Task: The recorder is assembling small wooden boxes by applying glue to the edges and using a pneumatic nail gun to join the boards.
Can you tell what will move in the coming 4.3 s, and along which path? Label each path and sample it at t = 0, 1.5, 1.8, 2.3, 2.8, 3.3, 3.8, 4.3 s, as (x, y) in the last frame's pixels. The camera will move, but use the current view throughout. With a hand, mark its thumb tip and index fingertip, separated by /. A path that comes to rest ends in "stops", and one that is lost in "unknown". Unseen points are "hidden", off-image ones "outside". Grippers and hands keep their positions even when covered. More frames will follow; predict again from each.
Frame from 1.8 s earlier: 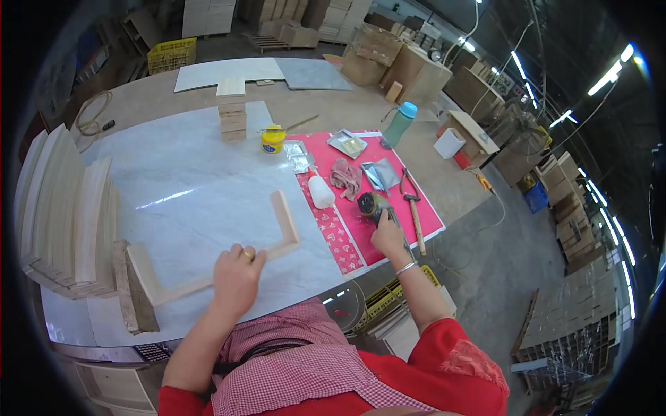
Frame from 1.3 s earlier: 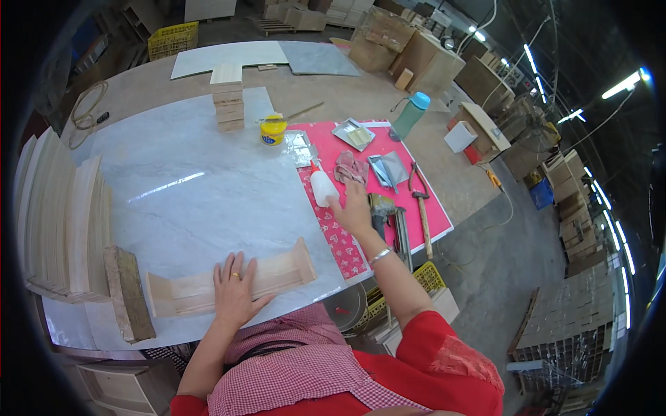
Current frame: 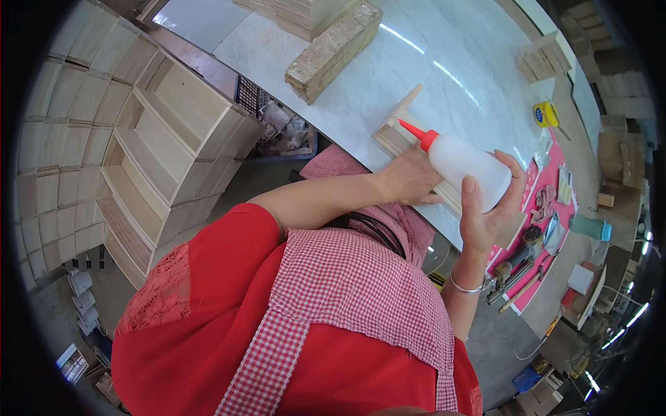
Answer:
white glue bottle with red nozzle: (465, 166) (549, 231) (531, 269) (537, 257) (545, 246) (542, 202) (535, 192) (535, 192)
wooden box frame: (421, 166) (427, 148) (426, 145) (422, 142) (423, 145) (440, 158) (431, 156) (431, 156)
left hand: (445, 199)/(457, 166) (423, 173)/(441, 138) (420, 165)/(437, 131) (416, 162)/(436, 129) (415, 165)/(435, 131) (421, 173)/(443, 139) unknown
right hand: (464, 175)/(502, 154) (546, 244)/(562, 236) (529, 278)/(544, 271) (530, 259)/(547, 257) (538, 245)/(553, 245) (529, 197)/(537, 208) (531, 207)/(539, 211) (545, 211)/(554, 211)

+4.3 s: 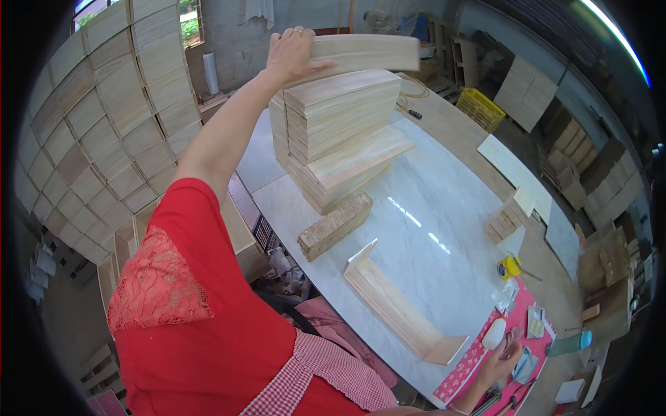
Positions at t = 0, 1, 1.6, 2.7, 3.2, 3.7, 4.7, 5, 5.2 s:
wooden box frame: (398, 309) (398, 309) (398, 309) (414, 332) (413, 332) (412, 333) (372, 309) stops
long pale wooden board: (349, 53) (436, 277) (416, 288) (405, 300) (404, 299) (405, 300) (413, 306) stops
left hand: (331, 65)/(311, 42) (452, 350)/(493, 316) (428, 347)/(466, 317) (417, 350)/(451, 322) stops
right hand: (505, 343)/(516, 341) (488, 332)/(504, 327) (446, 370)/(475, 358) (407, 349)/(443, 326) (407, 350)/(444, 325) (407, 349)/(444, 325) (413, 349)/(432, 350) stops

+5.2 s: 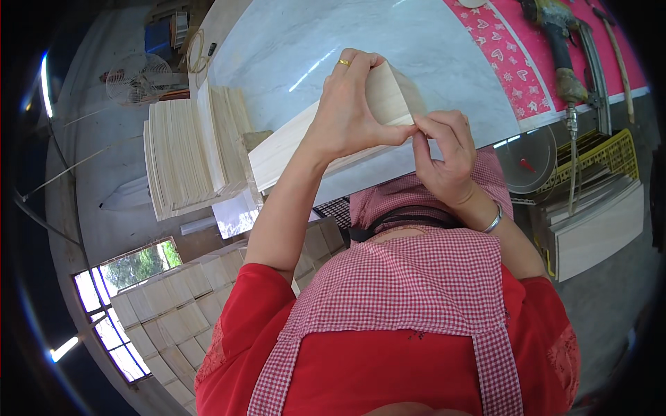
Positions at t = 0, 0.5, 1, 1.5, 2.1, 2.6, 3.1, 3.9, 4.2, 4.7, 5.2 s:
pneumatic nail gun: (562, 45) (562, 45) (562, 45) (562, 45) (562, 45) (562, 45) (562, 45) (562, 45) (560, 36) (555, 20) (505, 61)
wooden box frame: (359, 155) (356, 157) (358, 157) (414, 106) (413, 105) (407, 94) (407, 95) (347, 157) (357, 159) (335, 159) (335, 156)
left hand: (408, 128)/(381, 66) (404, 125)/(380, 65) (403, 129)/(377, 66) (401, 133)/(377, 69) (400, 135)/(378, 70) (405, 133)/(380, 68) (407, 134)/(381, 67) (412, 124)/(383, 61) (420, 122)/(392, 62) (433, 112)/(402, 54) (433, 112)/(405, 57)
right hand: (420, 132)/(419, 117) (415, 143)/(420, 103) (406, 110)/(403, 63) (387, 65)/(378, 86) (386, 72)/(376, 83) (413, 126)/(385, 71) (410, 126)/(385, 77) (474, 129)/(469, 88) (552, 55)/(572, 39) (554, 41)/(567, 28) (540, 105)/(517, 47)

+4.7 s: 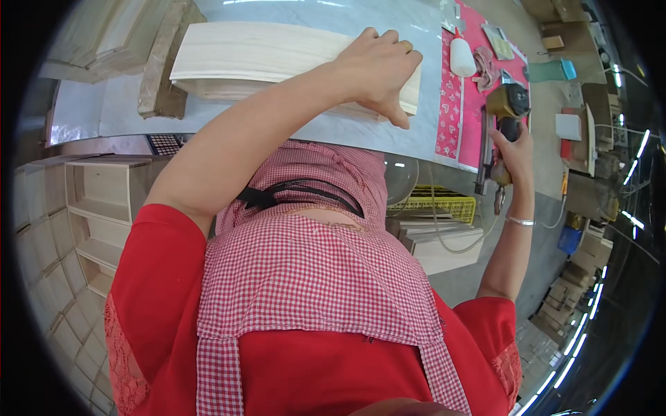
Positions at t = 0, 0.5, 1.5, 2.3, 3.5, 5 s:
pneumatic nail gun: (503, 123) (492, 129) (494, 87) (487, 66) (509, 77) (531, 140)
wooden box frame: (265, 92) (262, 89) (265, 94) (264, 95) (354, 85) (356, 95)
long pale wooden board: (297, 58) (295, 55) (294, 57) (292, 57) (372, 59) (381, 61)
left hand: (397, 113)/(409, 61) (394, 112)/(408, 65) (403, 115)/(396, 61) (408, 111)/(406, 63) (291, 39)/(300, 17) (320, 92)/(326, 25)
right hand: (491, 130)/(502, 129) (488, 159)/(497, 127) (486, 113)/(495, 94) (487, 94)/(494, 77) (505, 108)/(512, 79) (524, 140)/(533, 149)

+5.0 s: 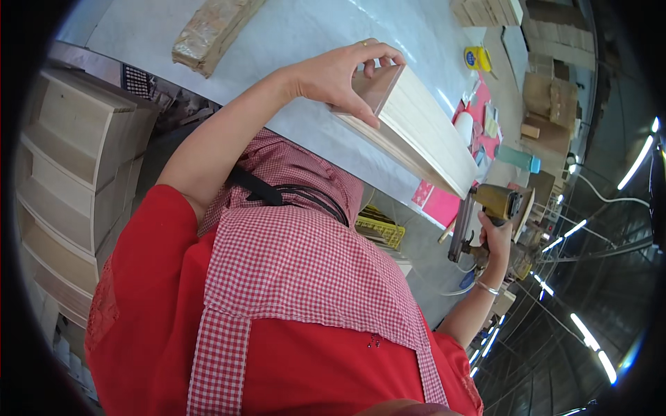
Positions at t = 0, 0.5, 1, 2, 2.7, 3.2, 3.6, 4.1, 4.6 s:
pneumatic nail gun: (487, 213) (489, 211) (510, 198) (490, 96) (488, 94) (472, 141) (473, 143) (476, 146) (480, 203)
wooden box frame: (395, 144) (391, 142) (391, 143) (391, 143) (392, 145) (402, 141) (402, 145) (398, 142) (383, 106)
long pale wooden board: (432, 130) (432, 131) (429, 132) (427, 135) (427, 135) (423, 100) (422, 97) (416, 96) (361, 134)
left hand: (365, 123)/(401, 65) (372, 127)/(404, 65) (373, 131)/(406, 67) (372, 131)/(404, 68) (370, 131)/(402, 65) (372, 105)/(381, 61) (364, 99)/(381, 61) (362, 97)/(380, 61) (323, 46)/(307, 37)
right hand: (482, 212)/(485, 220) (481, 212)/(484, 220) (500, 203)/(505, 205) (477, 125)/(488, 103) (472, 123)/(481, 110) (457, 170)/(472, 144) (456, 171)/(471, 150) (468, 173)/(484, 147) (468, 206)/(482, 198)

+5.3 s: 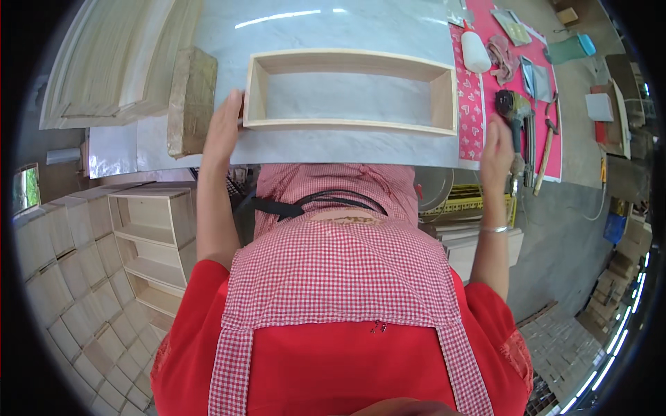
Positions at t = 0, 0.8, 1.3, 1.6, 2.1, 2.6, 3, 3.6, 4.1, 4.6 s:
white glue bottle with red nozzle: (475, 51) (475, 52) (527, 48) (401, 87) (311, 105) (312, 79) (315, 45) (382, 51) (460, 78) (501, 100)
left hand: (234, 92)/(249, 100) (224, 74)/(233, 84) (230, 126)/(236, 143) (246, 126)/(247, 144) (249, 133)/(251, 141) (252, 136)/(253, 145) (253, 137)/(253, 146) (252, 136)/(252, 146) (248, 135)/(249, 144) (245, 133)/(247, 146)
right hand: (491, 126)/(494, 115) (479, 54)/(495, 49) (518, 54)/(527, 58) (413, 89)/(435, 58) (313, 112)/(329, 74) (308, 83)/(331, 47) (309, 45)/(334, 16) (379, 46)/(407, 26) (462, 75)/(485, 65) (506, 95)/(523, 93)

